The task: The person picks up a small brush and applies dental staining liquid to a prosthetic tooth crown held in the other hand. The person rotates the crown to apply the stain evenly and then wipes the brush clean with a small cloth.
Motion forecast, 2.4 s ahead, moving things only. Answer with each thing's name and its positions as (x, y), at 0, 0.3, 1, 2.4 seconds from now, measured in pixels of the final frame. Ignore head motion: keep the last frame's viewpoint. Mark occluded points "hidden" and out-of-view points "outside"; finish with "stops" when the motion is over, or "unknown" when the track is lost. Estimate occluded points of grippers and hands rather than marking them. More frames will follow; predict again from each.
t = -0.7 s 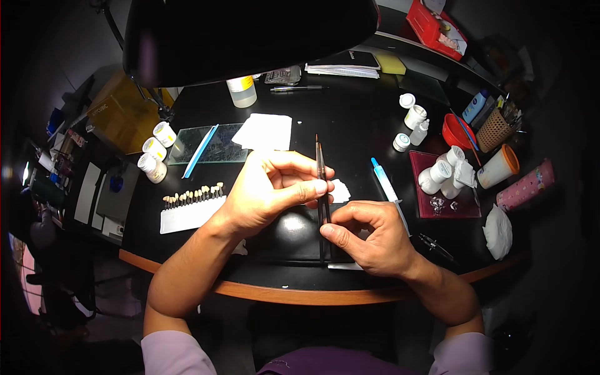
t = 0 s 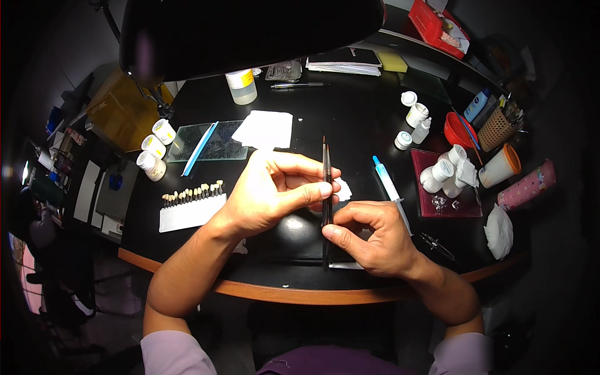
thin black brush: (327, 201) (326, 201) (329, 198) (340, 197)

